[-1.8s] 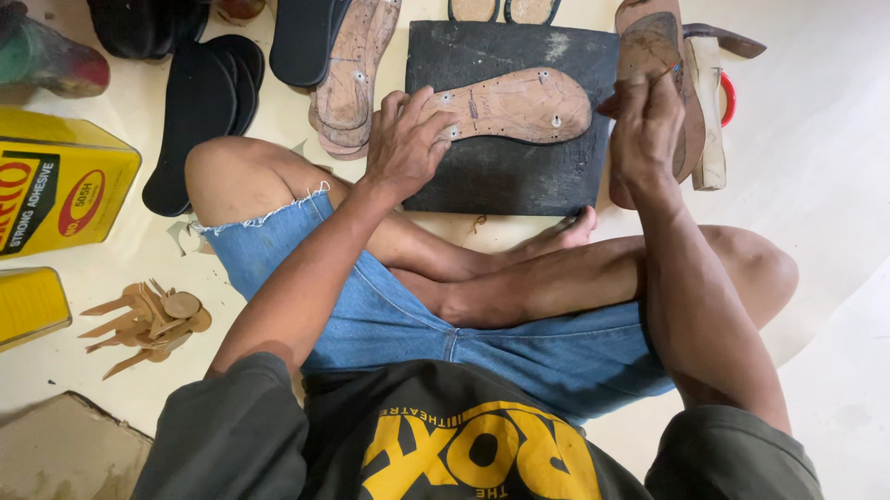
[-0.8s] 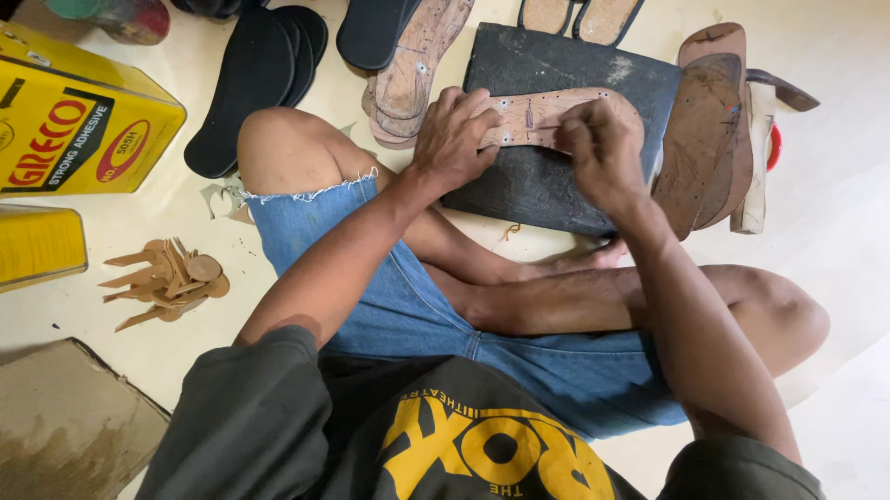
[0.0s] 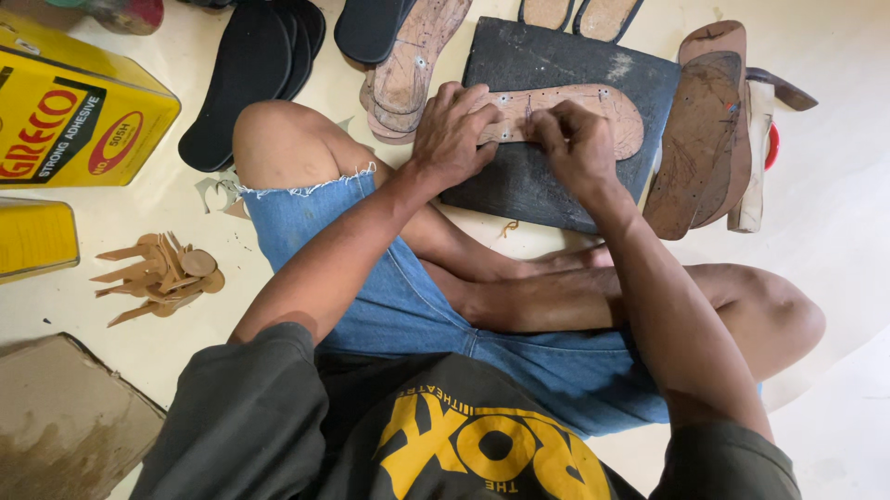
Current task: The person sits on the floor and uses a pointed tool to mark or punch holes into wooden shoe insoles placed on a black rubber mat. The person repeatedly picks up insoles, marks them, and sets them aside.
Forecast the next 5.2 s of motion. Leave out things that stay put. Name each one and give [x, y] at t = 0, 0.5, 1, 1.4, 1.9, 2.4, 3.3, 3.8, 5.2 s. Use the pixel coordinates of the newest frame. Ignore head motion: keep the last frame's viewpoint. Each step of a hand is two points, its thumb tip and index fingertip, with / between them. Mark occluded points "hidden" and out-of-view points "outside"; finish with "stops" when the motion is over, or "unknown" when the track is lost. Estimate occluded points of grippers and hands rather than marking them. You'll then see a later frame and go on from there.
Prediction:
wooden insole template with holes: [545, 111] [531, 116] [542, 116] [539, 117] [542, 116] [544, 116] [600, 105] [889, 41] outside
thin pointed marking tool: [534, 122] [523, 95] [562, 91] [559, 89] [554, 111] [550, 132] [752, 137] outside outside
black insole: hidden hidden hidden hidden hidden hidden [564, 139] [558, 103] outside
left hand: [494, 145]/[495, 120] [495, 145]/[497, 117] [496, 145]/[497, 118] [494, 146]/[497, 117] [492, 148]/[498, 114] [494, 144]/[497, 119] [521, 150]/[507, 112] [504, 157]/[519, 101] [526, 20]/outside
right hand: [529, 120]/[529, 132] [532, 93]/[527, 103] [578, 80]/[571, 97] [562, 80]/[561, 93] [558, 73]/[557, 93] [554, 124]/[555, 130] [689, 112]/[686, 134] [844, 124]/[851, 140] [868, 89]/[854, 109]

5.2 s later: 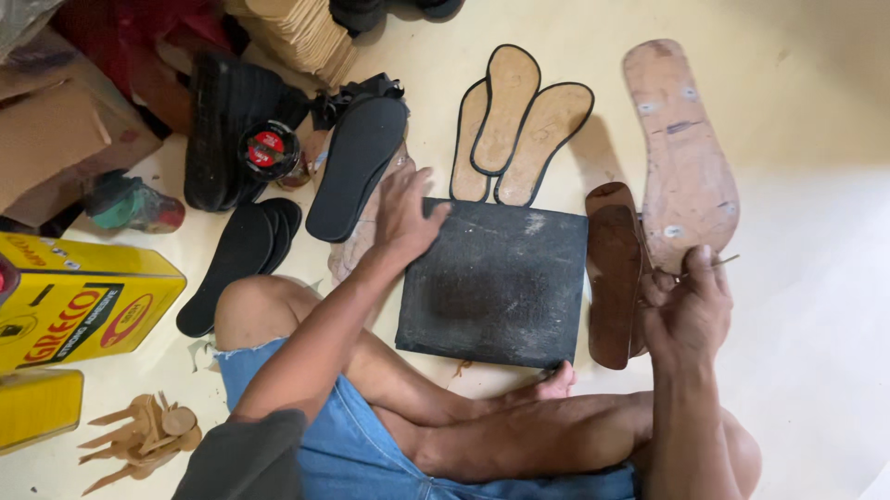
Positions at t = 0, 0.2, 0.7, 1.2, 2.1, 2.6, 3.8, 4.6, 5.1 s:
wooden insole template with holes: [681, 156] [656, 167] [746, 122] [610, 196] [480, 277] stops
thin pointed marking tool: [723, 261] [730, 270] [731, 260] [736, 273] [568, 260] [546, 270] [545, 273] [594, 245] [531, 265]
black insole with tan underside: [542, 139] [542, 139] [551, 95] [497, 281] hidden hidden hidden hidden hidden
left hand: [443, 204]/[423, 164] [520, 191]/[513, 164] [531, 171]/[526, 159] [437, 272]/[437, 245] [424, 304]/[427, 273] [424, 300]/[430, 274] [435, 301]/[438, 280] [438, 301]/[447, 284] [438, 303]/[446, 284]
right hand: [698, 245]/[695, 260] [702, 242]/[699, 257] [700, 234]/[699, 244] [673, 247]/[682, 249] [544, 276]/[563, 259] [529, 305]/[538, 268] [528, 307]/[540, 272] [578, 251]/[571, 271] [541, 263]/[539, 262]

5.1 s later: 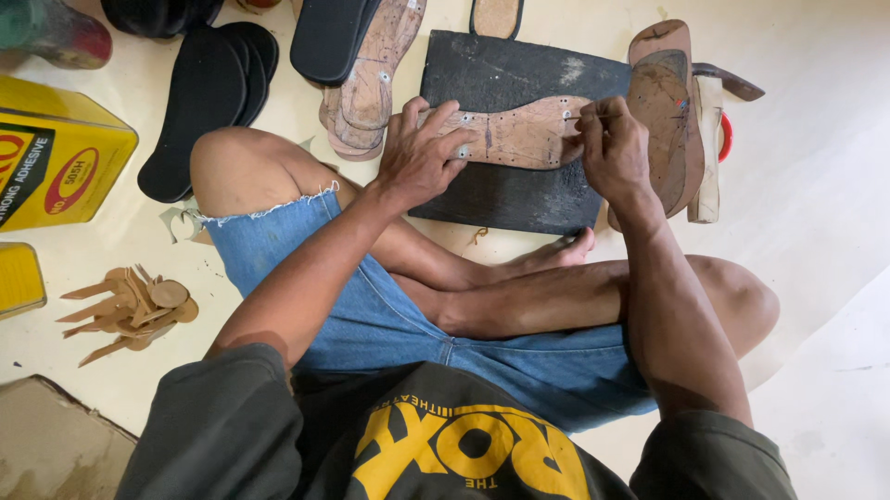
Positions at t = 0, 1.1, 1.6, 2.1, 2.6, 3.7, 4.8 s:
wooden insole template with holes: [512, 136] [504, 132] [507, 130] [505, 139] [503, 138] [509, 131] [751, 15]
thin pointed marking tool: [577, 118] [490, 119] [485, 139] [527, 116] [514, 115] hidden hidden
left hand: [461, 164]/[472, 141] [460, 163]/[462, 143] [465, 165]/[456, 139] [467, 166]/[457, 139] [464, 161]/[465, 136] [469, 161]/[466, 138] [391, 108]/[380, 79]
right hand: [591, 115]/[587, 114] [489, 120]/[483, 115] [498, 139]/[493, 147] [534, 104]/[526, 119] [515, 110]/[516, 117] [548, 113]/[543, 127] [765, 89]/[762, 100]

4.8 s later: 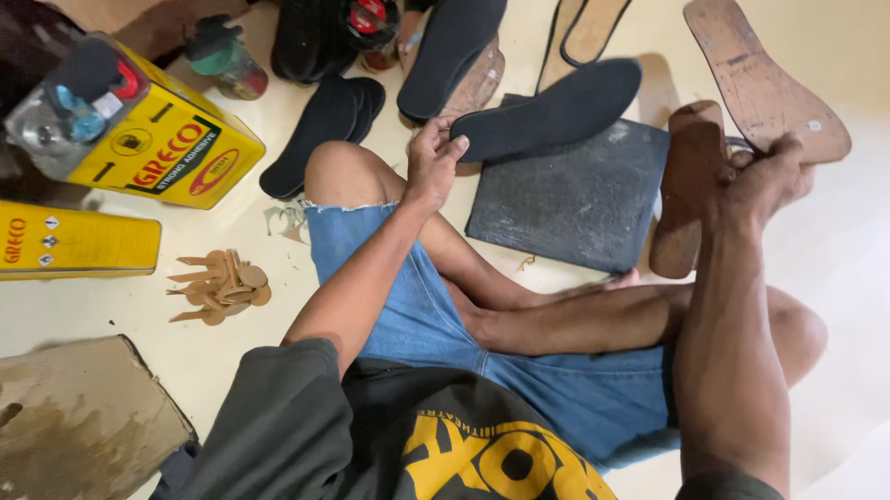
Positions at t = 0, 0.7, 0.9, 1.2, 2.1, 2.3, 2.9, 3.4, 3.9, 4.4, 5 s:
wooden insole template with holes: [762, 83] [655, 100] [644, 128] [602, 140] [561, 120] [556, 109] [638, 95] [647, 84] [624, 121] [657, 138] [595, 162]
thin pointed marking tool: hidden [776, 123] [768, 124] [726, 125] [609, 127] [631, 125] [697, 121] [694, 112] hidden hidden [627, 164]
black insole with tan underside: [548, 115] [452, 58] [460, 48] [456, 41] [456, 42] [443, 63] stops
black insole with tan underside: [595, 25] [595, 25] [595, 25] [595, 25] [595, 25] [595, 25] [595, 25] outside [491, 136] [484, 193] [454, 265]
black insole with tan underside: [558, 49] [558, 49] [558, 49] [558, 49] [558, 49] [558, 49] [558, 49] outside [463, 168] [426, 237] [374, 303]
left hand: [469, 141]/[463, 119] [424, 116]/[393, 97] [432, 118]/[402, 82] [535, 193]/[527, 201] [458, 89]/[438, 59] [484, 80]/[482, 63] [546, 90]/[540, 67] [580, 15]/outside [473, 163]/[459, 123] [451, 221]/[432, 165] [423, 247]/[417, 218]
right hand: [780, 139]/[778, 147] [760, 90]/[737, 96] [751, 107]/[727, 109] [681, 112]/[654, 131] [572, 135]/[581, 149] [572, 128]/[579, 145] [661, 120]/[661, 128] [656, 116]/[664, 125] [627, 136]/[630, 150] [666, 135]/[653, 139] [604, 161]/[603, 176]

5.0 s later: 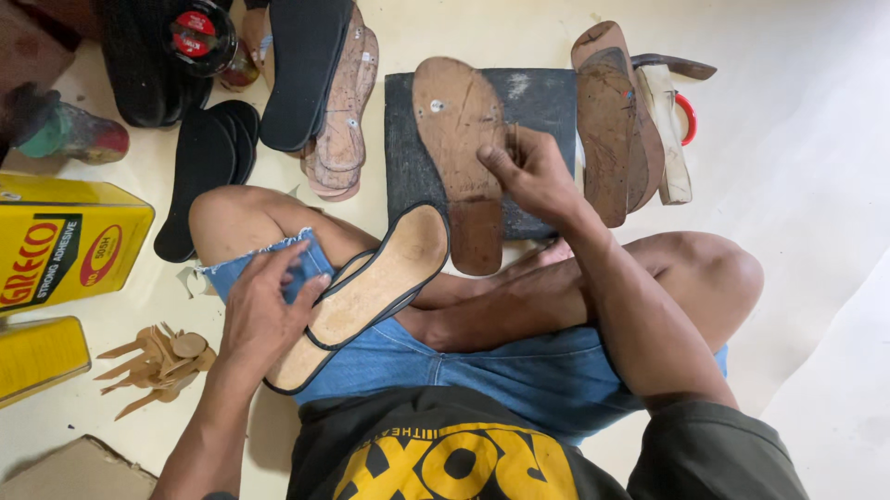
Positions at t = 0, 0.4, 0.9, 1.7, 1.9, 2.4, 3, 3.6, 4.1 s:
wooden insole template with holes: [464, 160] [599, 113] [571, 141] stops
thin pointed marking tool: [516, 136] hidden hidden [343, 140] [353, 126] [364, 137] [432, 184] [533, 67] [718, 75]
black insole with tan underside: [302, 62] [302, 62] [309, 41] [309, 36] [301, 42] [284, 80] [258, 110] stops
black insole with tan underside: [380, 278] [380, 278] [380, 278] [380, 278] [380, 278] [380, 278] [380, 278] [382, 297] [395, 215]
wooden insole template marked 9: hidden hidden hidden hidden [322, 108] [326, 103] [358, 130] [433, 152] [661, 30]
left hand: [326, 287]/[313, 255] [312, 266]/[300, 240] [316, 166]/[271, 101] [313, 127]/[272, 79] [309, 126]/[264, 82] [300, 115]/[252, 78] [331, 172]/[333, 141] [375, 261]/[371, 202] [331, 248]/[352, 227]
right hand: [489, 140]/[495, 156] [625, 101]/[618, 97] [543, 113]/[551, 115] [337, 161]/[361, 121] [346, 142]/[352, 157] [353, 147]/[368, 154] [402, 201]/[412, 203] [483, 90]/[491, 82] [669, 79]/[677, 95]

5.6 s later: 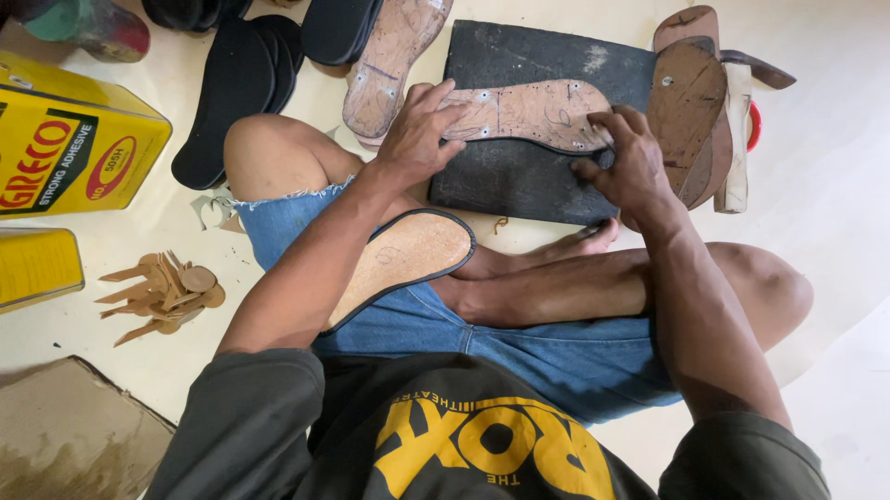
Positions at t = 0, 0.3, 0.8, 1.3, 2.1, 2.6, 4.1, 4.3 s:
thin pointed marking tool: [601, 131] [592, 138] [600, 135] [605, 131] [697, 77] [594, 129] [518, 126] [513, 129]
left hand: [463, 145]/[466, 103] [462, 147]/[473, 106] [467, 147]/[475, 109] [471, 148]/[474, 113] [478, 143]/[485, 116] stops
right hand: [580, 163]/[596, 116] [588, 154]/[593, 132] [593, 154]/[601, 129] [587, 155]/[599, 130] [684, 84]/[641, 132] [613, 117]/[611, 128] [517, 125]/[515, 126] [513, 126]/[512, 130]

